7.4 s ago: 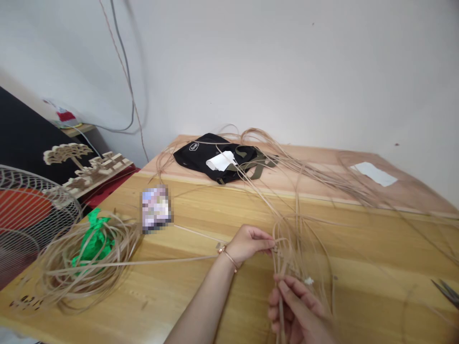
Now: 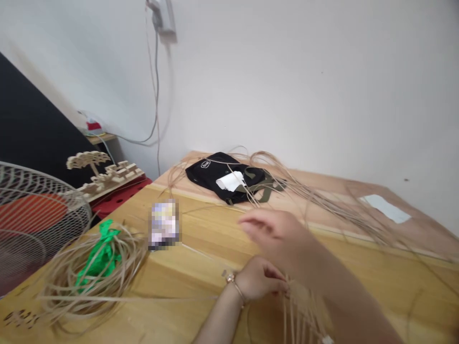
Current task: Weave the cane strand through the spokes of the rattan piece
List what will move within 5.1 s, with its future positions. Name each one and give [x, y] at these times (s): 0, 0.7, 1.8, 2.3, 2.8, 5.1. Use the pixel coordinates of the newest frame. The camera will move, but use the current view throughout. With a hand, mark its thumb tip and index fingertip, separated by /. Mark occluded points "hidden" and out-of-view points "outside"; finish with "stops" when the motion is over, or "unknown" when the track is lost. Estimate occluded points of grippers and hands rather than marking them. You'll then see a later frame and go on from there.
woven rattan piece with spokes: hidden [308, 337] [307, 341] outside outside hidden
long cane weaving strand: hidden [296, 282] [302, 283] [290, 272] [287, 261] hidden
right hand: [245, 226]/[236, 229] [289, 264]/[285, 271] [307, 285]/[306, 288] [287, 267]/[281, 270] [286, 266]/[282, 272] [161, 248]/[166, 223]

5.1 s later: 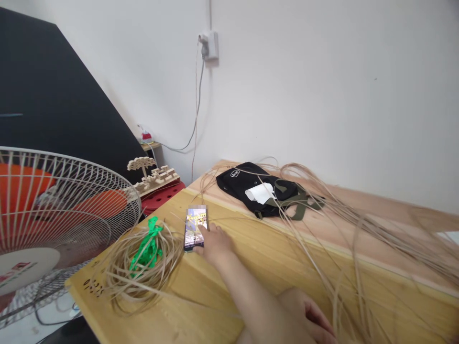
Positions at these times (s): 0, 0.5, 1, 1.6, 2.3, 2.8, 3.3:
woven rattan piece with spokes: hidden [351, 329] [351, 334] [351, 340] [346, 336] [348, 339] outside
right hand: [194, 251]/[199, 227] [204, 256]/[199, 258] [194, 257]/[188, 250] [189, 262]/[186, 261] [182, 250]/[195, 228] [191, 248]/[206, 225] [319, 278]/[300, 272]

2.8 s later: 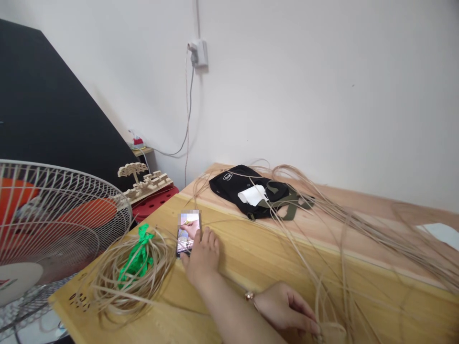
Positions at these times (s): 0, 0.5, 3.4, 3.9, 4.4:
woven rattan piece with spokes: [334, 333] outside outside outside hidden
left hand: [322, 331]/[323, 330] [317, 322]/[304, 313] [327, 340]/[326, 331] [327, 339]/[327, 332] unknown
right hand: [183, 254]/[199, 230] [303, 275]/[287, 271] unknown

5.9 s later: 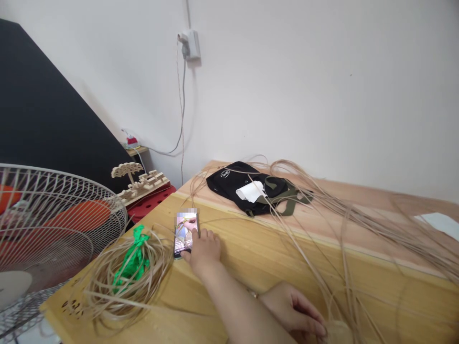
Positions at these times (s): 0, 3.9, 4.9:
woven rattan piece with spokes: [340, 333] outside outside
left hand: [328, 333]/[329, 328] [329, 341]/[327, 336] outside/[330, 341]
right hand: [181, 252]/[194, 230] outside outside

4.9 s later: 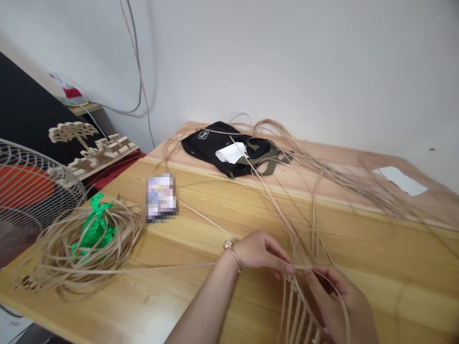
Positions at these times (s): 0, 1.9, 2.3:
woven rattan piece with spokes: [300, 311] [299, 318] [304, 327]
long cane weaving strand: [314, 270] [302, 291] [308, 301]
right hand: [305, 271]/[305, 275] [310, 301]/[305, 306] [313, 305]/[305, 308]

